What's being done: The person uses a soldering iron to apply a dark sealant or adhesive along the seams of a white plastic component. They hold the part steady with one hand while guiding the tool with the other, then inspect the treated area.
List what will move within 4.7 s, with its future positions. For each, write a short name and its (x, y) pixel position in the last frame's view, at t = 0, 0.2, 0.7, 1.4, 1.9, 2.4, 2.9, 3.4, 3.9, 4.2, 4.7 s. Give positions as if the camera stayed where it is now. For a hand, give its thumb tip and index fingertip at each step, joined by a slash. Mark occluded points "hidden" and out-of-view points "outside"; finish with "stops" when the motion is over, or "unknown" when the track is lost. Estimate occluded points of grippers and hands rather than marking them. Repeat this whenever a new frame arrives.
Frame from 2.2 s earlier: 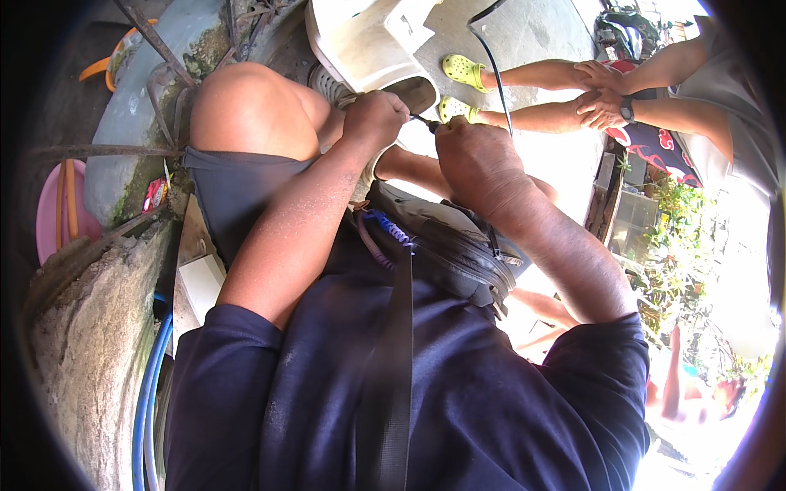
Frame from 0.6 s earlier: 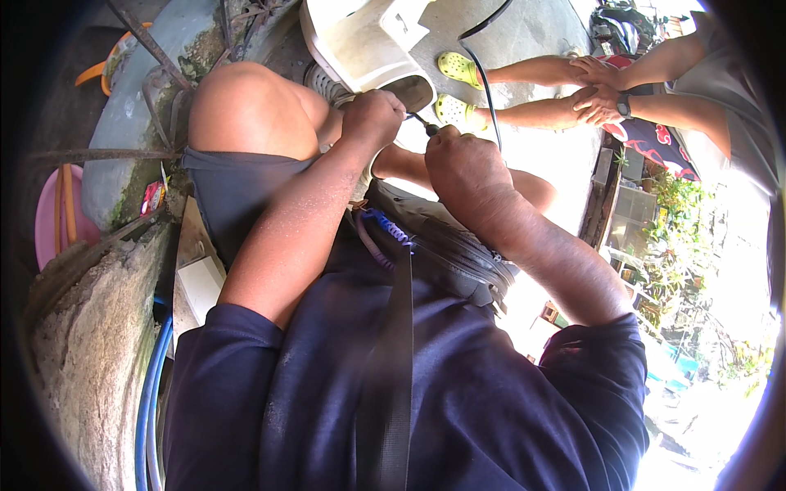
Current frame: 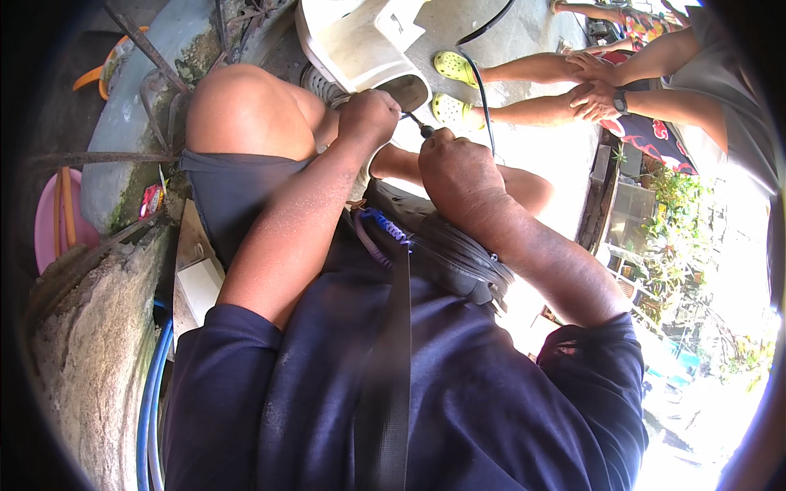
blue and black soldering iron: (427, 131) (431, 127) (429, 128) (428, 131) (429, 132) (428, 127) (428, 129) (427, 126) (423, 123) (422, 120) (408, 117)
left hand: (395, 109)/(395, 112) (397, 112)/(394, 112) (396, 111)/(394, 112) (394, 109)/(395, 114) (398, 113)/(394, 114) (396, 110)/(390, 113) (396, 108)/(389, 111) (392, 105)/(386, 108) (389, 105)/(384, 108) (385, 103)/(380, 109) (373, 107)/(371, 112)
right hand: (441, 171)/(439, 159) (450, 162)/(452, 149) (446, 167)/(446, 152) (445, 167)/(444, 154) (443, 169)/(444, 157) (448, 161)/(448, 147) (447, 168)/(446, 151) (444, 165)/(444, 151) (443, 160)/(444, 147) (416, 167)/(434, 151) (410, 174)/(416, 152)

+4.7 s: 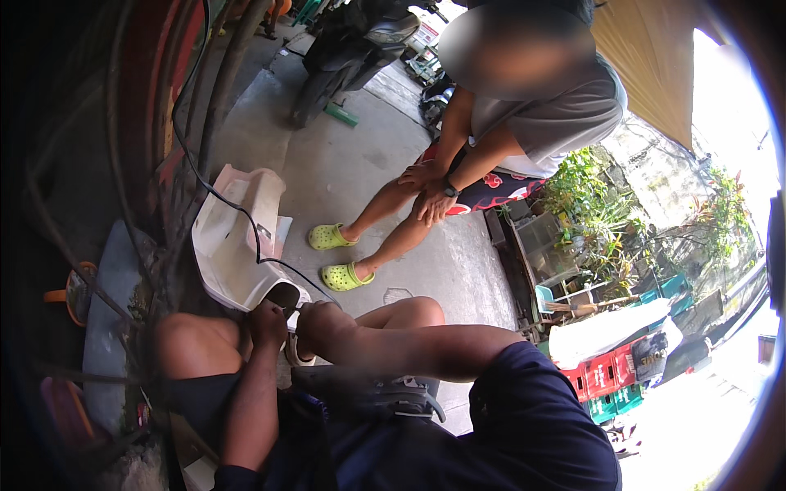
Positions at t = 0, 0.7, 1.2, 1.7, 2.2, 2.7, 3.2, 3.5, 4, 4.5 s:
blue and black soldering iron: (298, 309) (300, 304) (309, 299) (298, 308) hidden hidden hidden hidden (310, 291) (306, 302)
left hand: (276, 307)/(277, 311) (276, 307)/(276, 311) (285, 302)/(281, 305) (274, 305)/(275, 309) (280, 307)/(277, 312) (271, 312)/(267, 314) (276, 323)/(272, 318) (275, 326)/(274, 321) (278, 316)/(277, 319) (287, 308)/(286, 313)
right hand: (320, 350)/(317, 332) (321, 349)/(319, 320) (321, 332)/(329, 302) (316, 348)/(322, 322) (314, 345)/(316, 315) (322, 348)/(321, 320) (326, 340)/(321, 318) (322, 333)/(316, 312) (319, 341)/(328, 306) (313, 340)/(328, 310)

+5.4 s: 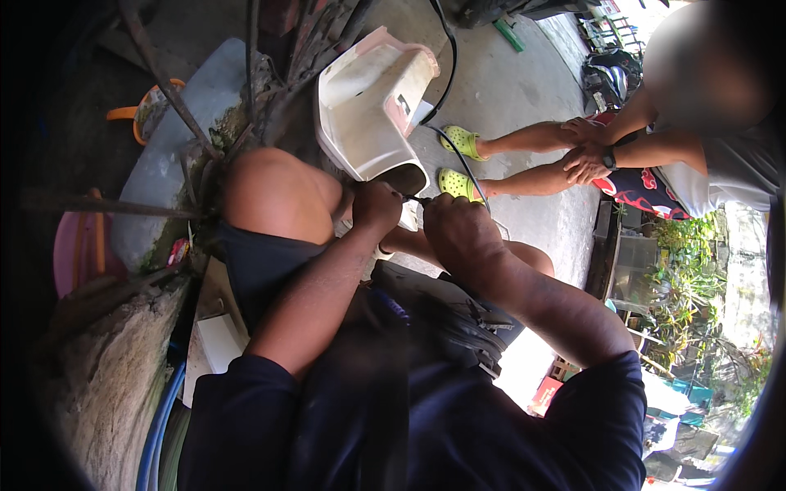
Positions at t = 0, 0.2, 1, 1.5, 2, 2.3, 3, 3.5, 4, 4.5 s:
left hand: (399, 194)/(394, 198) (398, 197)/(393, 201) (400, 195)/(392, 198) (398, 195)/(391, 199) (397, 192)/(386, 196) (397, 194)/(387, 198) (393, 191)/(387, 194) (393, 189)/(387, 192) (388, 188)/(382, 190) (388, 187)/(378, 190)
right hand: (435, 233)/(443, 222) (438, 236)/(445, 226) (432, 238)/(447, 228) (444, 226)/(448, 222) (439, 214)/(444, 213) (434, 223)/(443, 219) (440, 221)/(442, 219) (446, 234)/(446, 223) (436, 238)/(438, 226) (432, 244)/(437, 233)

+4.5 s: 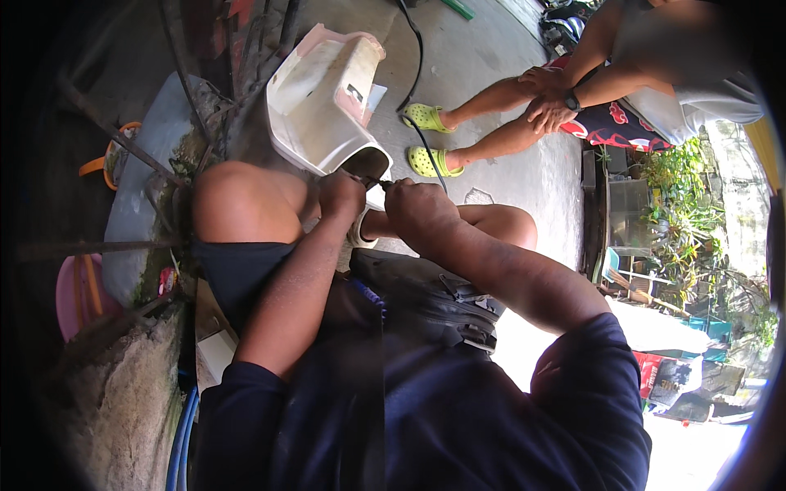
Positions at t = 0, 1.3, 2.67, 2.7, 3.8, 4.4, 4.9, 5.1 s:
blue and black soldering iron: (387, 184) (384, 182) (408, 141) (406, 140) (480, 68) (522, 74) (512, 60) (513, 54)
white plastic scooter fairing: (323, 103) (323, 103) (323, 103) (323, 103) (323, 103) (323, 112) (304, 133) (307, 131)
left hand: (353, 176)/(345, 181) (353, 174)/(344, 182) (334, 186)/(333, 190) (334, 186)/(333, 189) (207, 335)/(208, 334) (331, 188)/(306, 170) (336, 188)/(326, 178) (334, 186)/(324, 178)
right hand: (403, 221)/(405, 209) (397, 221)/(401, 208) (449, 170)/(444, 145) (446, 167)/(440, 141) (489, 103)/(454, 88) (521, 99)/(506, 94) (505, 87)/(491, 84) (505, 82)/(491, 78)

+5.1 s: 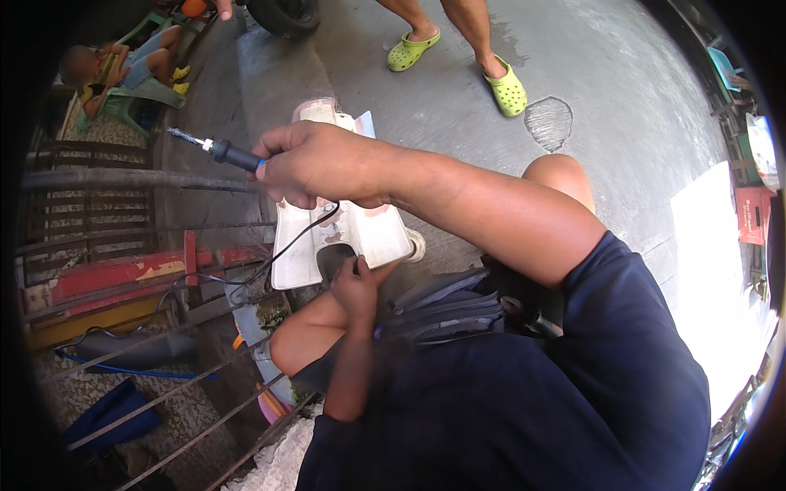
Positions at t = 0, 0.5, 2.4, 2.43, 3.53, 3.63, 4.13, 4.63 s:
blue and black soldering iron: (233, 155) (261, 120) (354, 52) (356, 51) (336, 148) (330, 169) (309, 111) (311, 178)
white plastic scooter fairing: (336, 214) (333, 200) (339, 190) (338, 191) (323, 259) (324, 261) (317, 265) (307, 217)
left hand: (365, 259)/(356, 256) (305, 236)/(324, 227) (276, 285)/(275, 259) (275, 286)/(273, 260) (296, 348)/(290, 327) (291, 346)/(285, 332) (258, 349)/(258, 338) (237, 271)/(234, 263)
right hand: (262, 176)/(261, 183) (282, 140)/(278, 149) (357, 82)/(354, 81) (359, 81)/(355, 80) (345, 168)/(346, 169) (339, 186)/(338, 188) (315, 144)/(302, 141) (332, 161)/(314, 160)

